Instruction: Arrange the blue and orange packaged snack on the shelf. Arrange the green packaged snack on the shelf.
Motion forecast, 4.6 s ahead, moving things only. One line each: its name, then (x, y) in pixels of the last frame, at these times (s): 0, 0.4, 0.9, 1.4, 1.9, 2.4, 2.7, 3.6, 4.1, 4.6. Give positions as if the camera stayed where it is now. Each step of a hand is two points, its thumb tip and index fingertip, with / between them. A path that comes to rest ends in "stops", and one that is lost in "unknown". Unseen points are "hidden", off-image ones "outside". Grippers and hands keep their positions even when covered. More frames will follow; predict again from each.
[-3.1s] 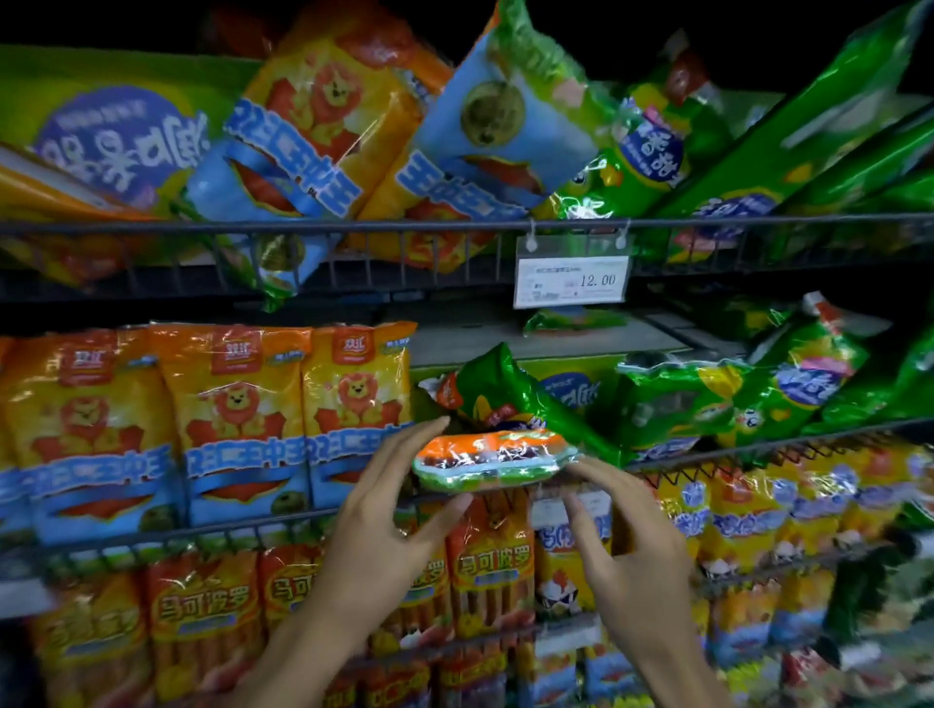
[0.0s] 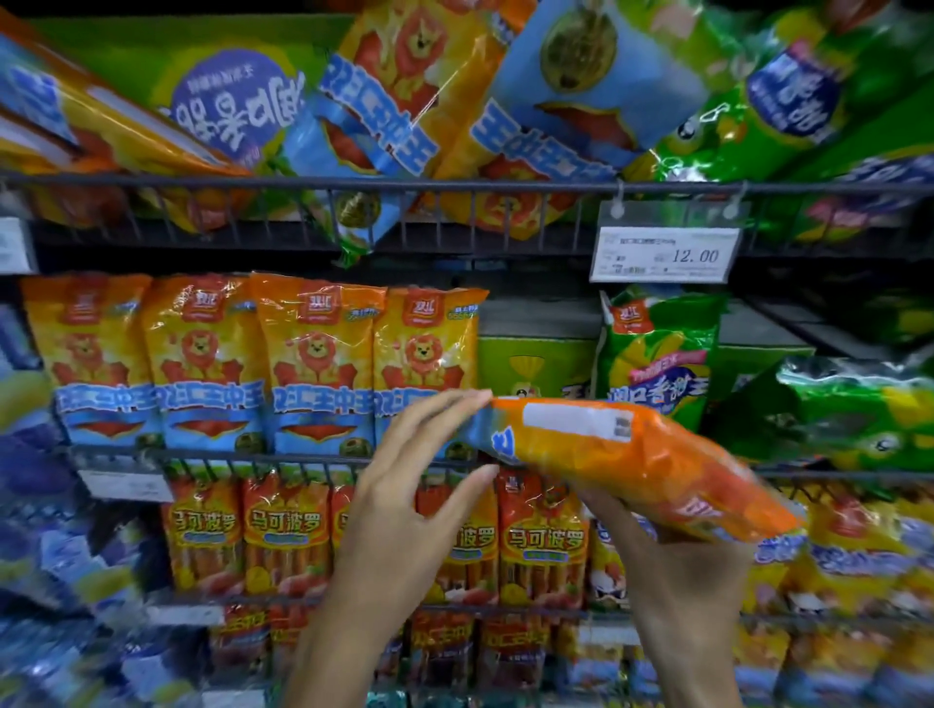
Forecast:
orange and blue lion sausage pack: (628, 460) (639, 365) (560, 378) (548, 379) (539, 371) (536, 374) (532, 376) (537, 368) stops
green corn sausage pack: (657, 365) (657, 365) (657, 365) (657, 365) (657, 365) (657, 365) (657, 365) (657, 365) (698, 367) (709, 374)
left hand: (498, 469)/(492, 384) (529, 421)/(510, 348) (505, 415)/(497, 345) (501, 417)/(513, 363) (500, 399)/(504, 331) (501, 388)/(503, 320) (500, 399)/(498, 331) (513, 407)/(517, 347) (684, 441)/(625, 347) (697, 411)/(636, 346)

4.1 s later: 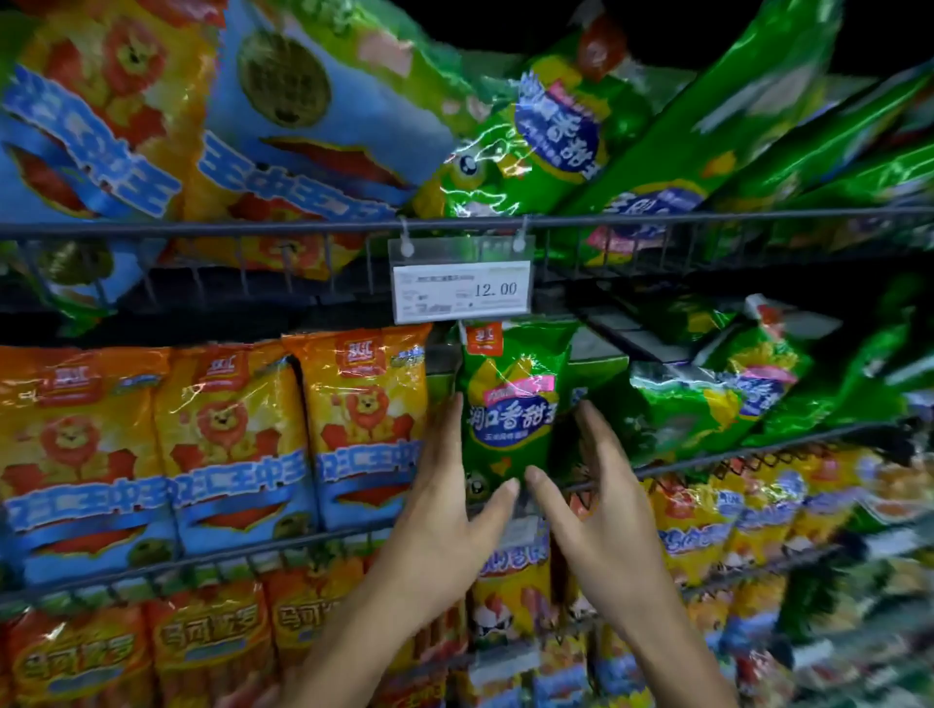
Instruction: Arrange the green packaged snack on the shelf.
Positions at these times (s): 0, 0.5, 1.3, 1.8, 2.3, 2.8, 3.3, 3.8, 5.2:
green corn sausage pack: (511, 401) (519, 402) (510, 405) (505, 404) (489, 406) (489, 408) (497, 395) stops
green corn sausage pack: (671, 413) (671, 413) (671, 413) (671, 413) (671, 413) (671, 413) (671, 413) (671, 413) (537, 411)
left hand: (517, 474)/(454, 383) (533, 435)/(472, 377) (513, 426)/(465, 373) (486, 448)/(453, 377) (437, 462)/(425, 391) (430, 453)/(427, 383) (441, 502)/(434, 427) (473, 503)/(469, 443) (690, 436)/(604, 398)
right hand: (529, 467)/(585, 392) (551, 451)/(552, 396) (525, 430)/(525, 391) (518, 425)/(512, 402) (505, 420)/(500, 417) (500, 420)/(519, 445) (493, 490)/(507, 412) (569, 514)/(575, 452) (700, 508)/(720, 431)

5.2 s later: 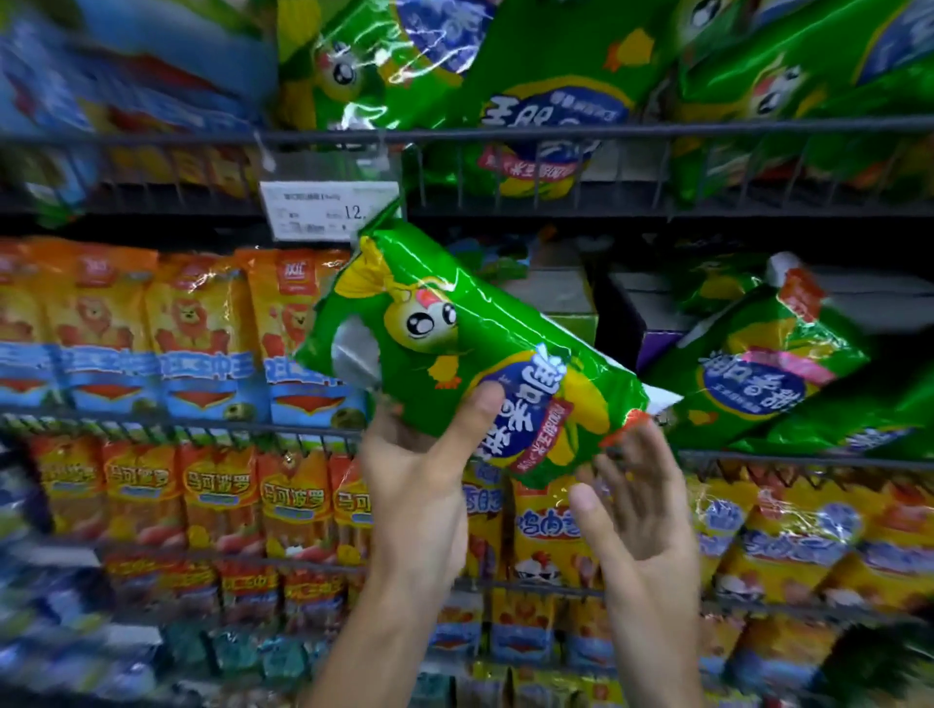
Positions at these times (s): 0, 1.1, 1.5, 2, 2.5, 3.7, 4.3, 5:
green corn sausage pack: (474, 358) (486, 496) (467, 489) (479, 489) (486, 458) (535, 344) (536, 346) (527, 345)
left hand: (507, 393)/(458, 340) (435, 565)/(434, 471) (442, 546)/(420, 480) (466, 554)/(441, 478) (477, 525)/(462, 468) (466, 409)/(460, 336) (461, 406)/(455, 335) (448, 347)/(440, 278)
right hand: (566, 487)/(645, 413) (474, 541)/(507, 488) (450, 551)/(482, 468) (450, 592)/(463, 534) (466, 592)/(497, 491) (538, 396)/(554, 344) (537, 369)/(554, 386) (487, 361)/(509, 284)

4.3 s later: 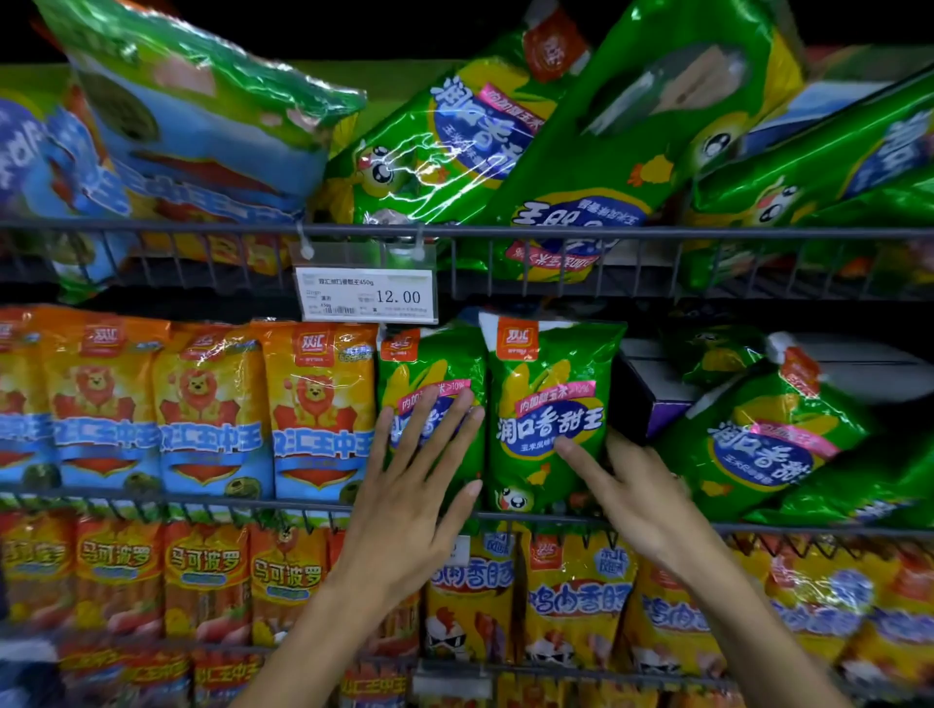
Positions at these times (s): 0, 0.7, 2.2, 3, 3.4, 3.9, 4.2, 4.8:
green corn sausage pack: (759, 441) (759, 441) (692, 438) (748, 450) (729, 538) (759, 528) (778, 431) (670, 417)
left hand: (477, 479)/(471, 408) (464, 419)/(456, 351) (713, 491)/(655, 418) (760, 542)/(731, 440) (719, 606)/(700, 532) (742, 586)/(711, 492) (627, 491)/(615, 413) (583, 493)/(587, 416)
right hand: (555, 443)/(569, 457) (507, 436)/(527, 361) (750, 497)/(796, 431) (891, 570)/(863, 433) (765, 612)/(739, 567) (780, 582)/(770, 531) (777, 490)/(783, 452) (689, 441)/(674, 428)

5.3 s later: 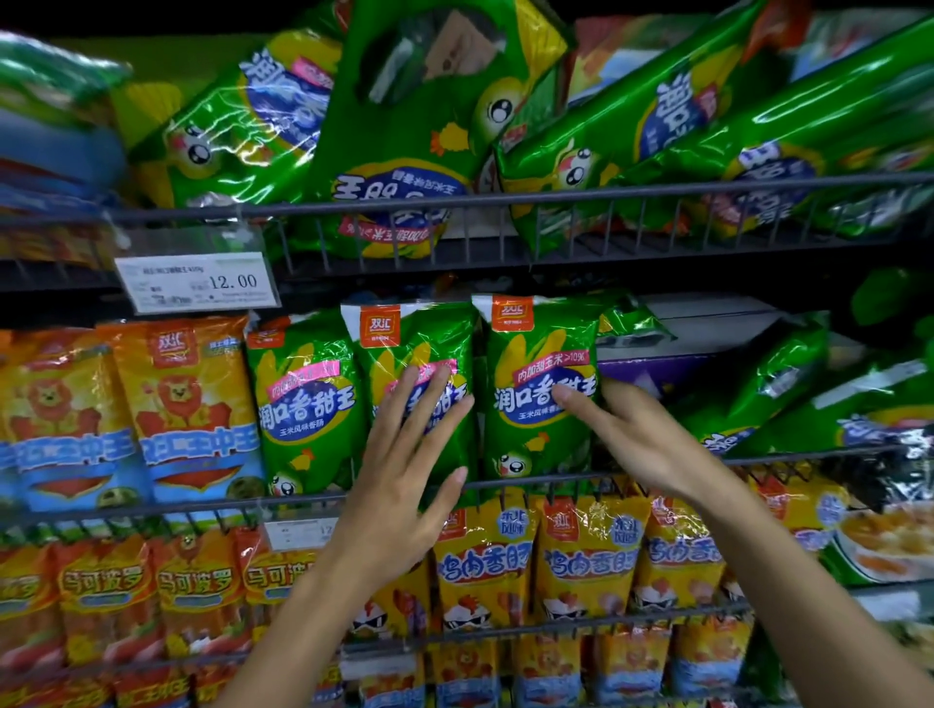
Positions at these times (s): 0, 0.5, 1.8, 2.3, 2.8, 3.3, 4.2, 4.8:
green corn sausage pack: (541, 391) (535, 392) (590, 383) stops
green corn sausage pack: (759, 388) (759, 388) (753, 397) (746, 370) (649, 422) (738, 458) (724, 448) (671, 385)
left hand: (467, 465)/(465, 388) (477, 448)/(481, 383) (749, 444)/(686, 351) (730, 421)/(703, 365) (739, 476)/(676, 436) (593, 491)/(512, 428) (729, 532)/(696, 458) (713, 427)/(659, 387)
right hand: (557, 396)/(609, 421) (559, 402)/(592, 426) (777, 475)/(796, 410) (816, 475)/(819, 423) (780, 515)/(697, 460) (917, 470)/(834, 419) (798, 386)/(765, 360) (732, 437)/(702, 368)

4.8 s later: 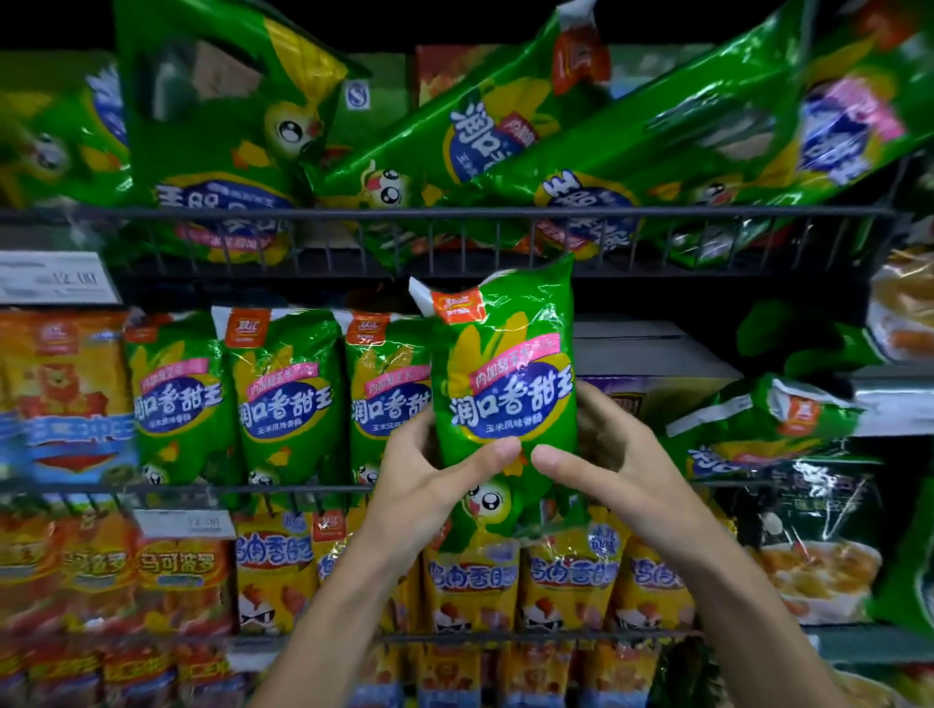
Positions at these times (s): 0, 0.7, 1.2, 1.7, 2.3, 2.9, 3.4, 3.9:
green corn sausage pack: (506, 401) (554, 371) (522, 399) (517, 398) (509, 391) stops
green corn sausage pack: (759, 428) (759, 428) (759, 428) (759, 428) (759, 428) (759, 428) (737, 427) (666, 380)
left hand: (521, 446)/(493, 403) (434, 444)/(435, 384) (433, 445)/(435, 382) (434, 443)/(431, 371) (482, 408)/(486, 342) (600, 472)/(602, 407) (722, 468)/(678, 397) (662, 417)/(640, 374)
right hand: (531, 457)/(531, 386) (540, 402)/(559, 363) (535, 408)/(543, 432) (530, 404)/(549, 451) (498, 415)/(526, 343) (705, 490)/(710, 458) (774, 484)/(843, 416) (704, 431)/(696, 379)

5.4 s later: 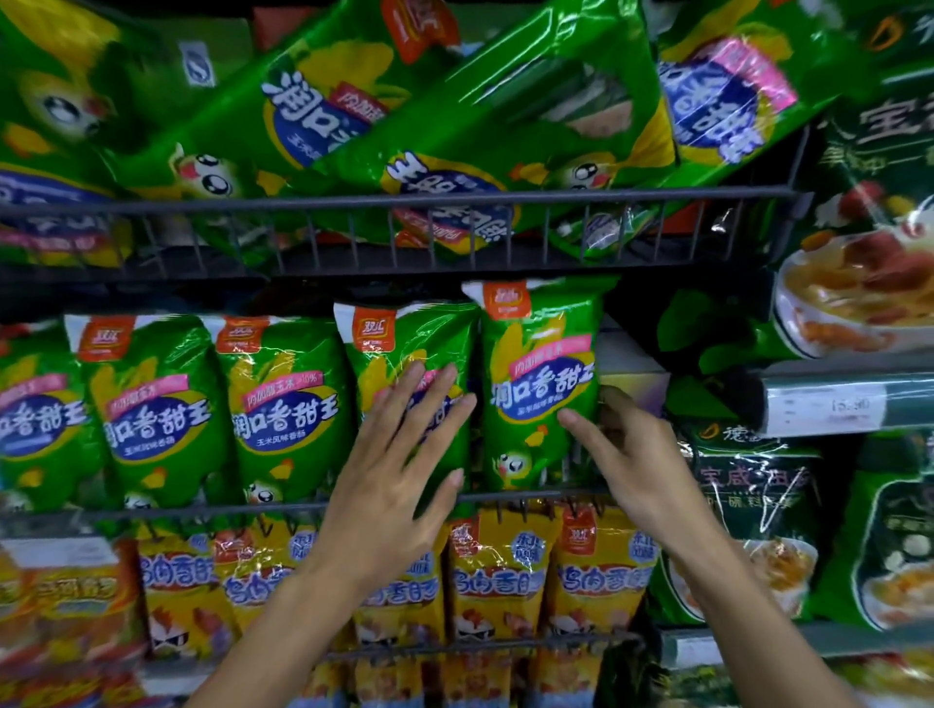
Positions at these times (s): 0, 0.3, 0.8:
green corn sausage pack: (540, 382) (542, 406) (547, 406)
left hand: (464, 466)/(463, 389) (492, 467)/(500, 395) (487, 454)/(491, 383)
right hand: (564, 419)/(570, 421) (556, 444)/(577, 473) (565, 443)/(602, 493)

